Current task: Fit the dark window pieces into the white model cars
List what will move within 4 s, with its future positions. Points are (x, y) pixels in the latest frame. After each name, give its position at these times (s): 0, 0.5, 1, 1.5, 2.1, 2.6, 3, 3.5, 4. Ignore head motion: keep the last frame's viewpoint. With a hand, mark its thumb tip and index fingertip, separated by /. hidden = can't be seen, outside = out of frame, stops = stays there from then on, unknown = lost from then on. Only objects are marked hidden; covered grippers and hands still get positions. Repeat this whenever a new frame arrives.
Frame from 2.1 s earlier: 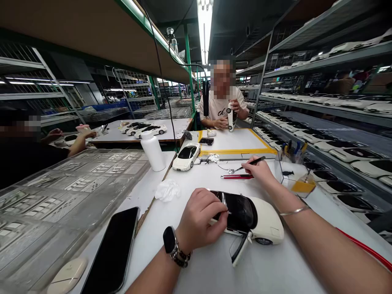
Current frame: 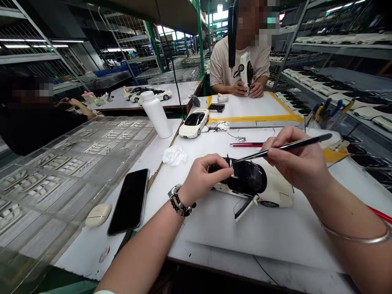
dark metal tweezers: (283, 148) (279, 153) (278, 145) (269, 152) (265, 151) (270, 151) (274, 150) (280, 149) (348, 131)
left hand: (234, 172)/(228, 176) (234, 172)/(227, 175) (234, 171)/(232, 171) (235, 172)/(236, 174) (236, 173)/(236, 174) (243, 183)/(237, 174) (240, 177)/(233, 174) (237, 176)/(236, 163) (235, 185)/(233, 187)
right hand: (268, 154)/(279, 150) (264, 158)/(275, 153) (272, 141)/(283, 148) (267, 145)/(276, 154) (262, 146)/(273, 155) unknown

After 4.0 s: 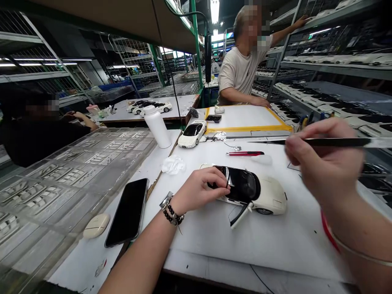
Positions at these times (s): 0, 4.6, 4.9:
dark metal tweezers: (318, 142) (298, 215) (298, 215)
left hand: (230, 191)/(228, 194) (221, 201)/(224, 217) (206, 186)/(215, 211)
right hand: (284, 144)/(295, 144) (295, 176)/(290, 168) (264, 164)/(257, 158)

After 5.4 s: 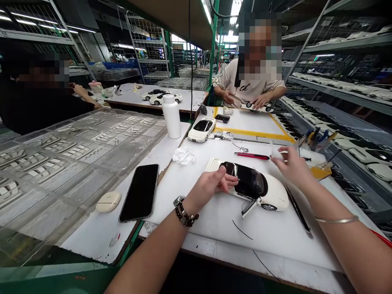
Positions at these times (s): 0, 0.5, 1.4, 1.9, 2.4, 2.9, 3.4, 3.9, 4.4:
dark metal tweezers: (299, 211) (299, 211) (299, 211) (299, 211) (299, 211) (299, 211) (305, 212) (290, 171) (281, 179)
small translucent glue bottle: (277, 156) (286, 181) (269, 189) (277, 184) (273, 167) (271, 157) stops
left hand: (225, 165)/(229, 193) (227, 165)/(230, 193) (228, 167)/(231, 194) (226, 166)/(230, 194) (227, 167)/(230, 194) (228, 167)/(231, 195) (233, 171)/(234, 199) (244, 189)/(237, 209) (245, 192)/(239, 208)
right hand: (271, 160)/(277, 154) (276, 178)/(284, 184) (258, 186)/(266, 191) (266, 180)/(275, 188) unknown

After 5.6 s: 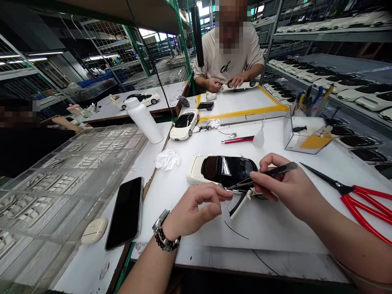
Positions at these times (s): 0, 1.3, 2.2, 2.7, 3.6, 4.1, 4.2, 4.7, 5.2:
dark metal tweezers: (265, 176) (273, 193) (271, 198) (274, 197) (267, 197) stops
left hand: (220, 208)/(221, 217) (225, 184)/(222, 169) stops
right hand: (250, 172)/(264, 174) (251, 186)/(260, 188) (252, 188)/(260, 192) (253, 187)/(260, 191) (249, 189)/(258, 192) stops

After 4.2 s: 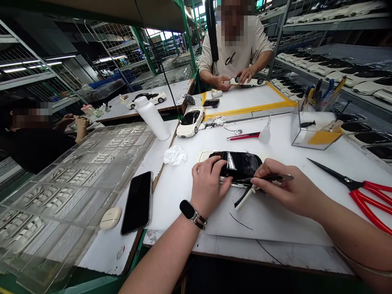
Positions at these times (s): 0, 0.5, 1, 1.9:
dark metal tweezers: (268, 179) (268, 179) (267, 180) (263, 170)
right hand: (253, 180)/(260, 184) (253, 181)/(261, 184) (253, 180)/(261, 184) (248, 168)/(256, 173)

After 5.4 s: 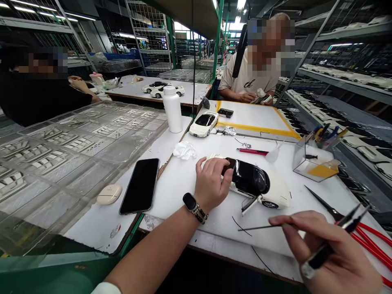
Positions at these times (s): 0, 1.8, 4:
dark metal tweezers: (334, 241) outside hidden
thin metal rod tool: (265, 227) (354, 163) hidden
left hand: (229, 169)/(231, 167) (234, 188)/(236, 163) (324, 130)/(274, 129)
right hand: (284, 231)/(295, 223) (381, 160)/outside unknown

